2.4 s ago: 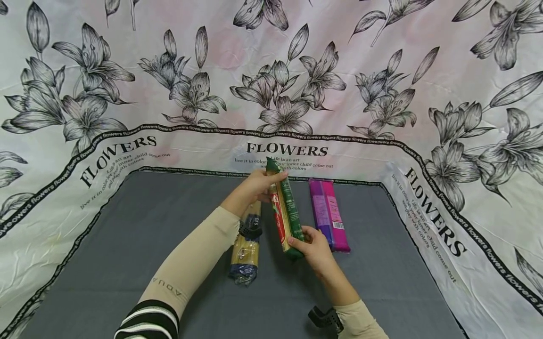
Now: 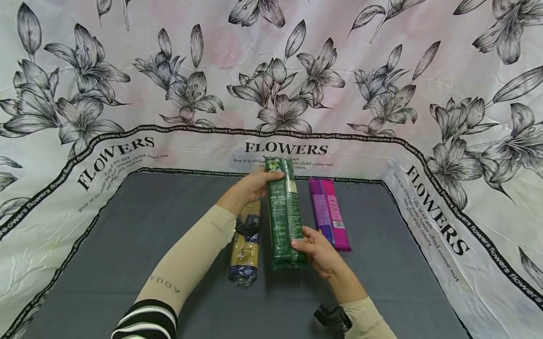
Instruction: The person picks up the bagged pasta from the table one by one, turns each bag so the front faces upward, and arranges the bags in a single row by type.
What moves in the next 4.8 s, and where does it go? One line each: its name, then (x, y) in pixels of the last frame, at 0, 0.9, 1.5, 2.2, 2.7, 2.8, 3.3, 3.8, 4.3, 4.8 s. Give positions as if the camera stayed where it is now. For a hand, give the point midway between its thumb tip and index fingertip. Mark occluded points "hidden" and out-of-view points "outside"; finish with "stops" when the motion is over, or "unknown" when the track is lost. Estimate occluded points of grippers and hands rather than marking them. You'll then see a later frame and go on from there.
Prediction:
left hand: (288, 174) (283, 180) (277, 179) (282, 180) (278, 180) (277, 180) (275, 182) stops
right hand: (293, 234) (295, 233) (297, 229) (296, 222) (294, 221) stops

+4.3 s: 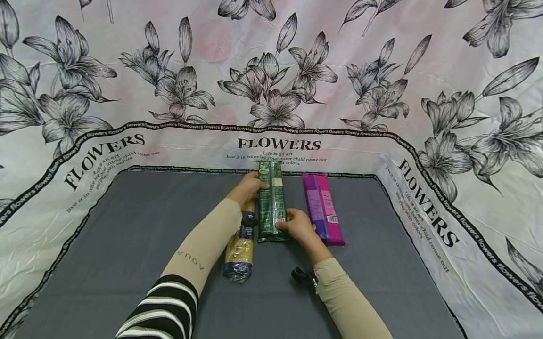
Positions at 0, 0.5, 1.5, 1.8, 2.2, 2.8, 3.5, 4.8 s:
left hand: (268, 180) (268, 181) (276, 174) (275, 180) (257, 186) (247, 197) (243, 197) (243, 190)
right hand: (284, 216) (285, 217) (287, 219) (286, 219) (278, 229) (262, 241) (252, 252) (249, 255)

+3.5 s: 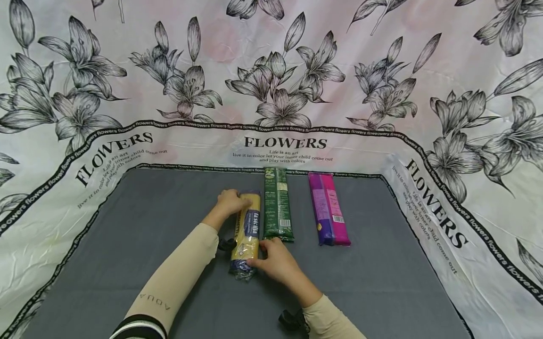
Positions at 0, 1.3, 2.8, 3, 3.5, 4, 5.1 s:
clear and blue spaghetti bag: (247, 234) (246, 230) (250, 218) (250, 217) (248, 217) (247, 211) (251, 210)
left hand: (249, 196) (248, 189) (251, 185) (251, 184) (251, 187) (249, 179) (253, 176)
right hand: (258, 251) (254, 253) (261, 239) (261, 239) (257, 241) (259, 233) (257, 234)

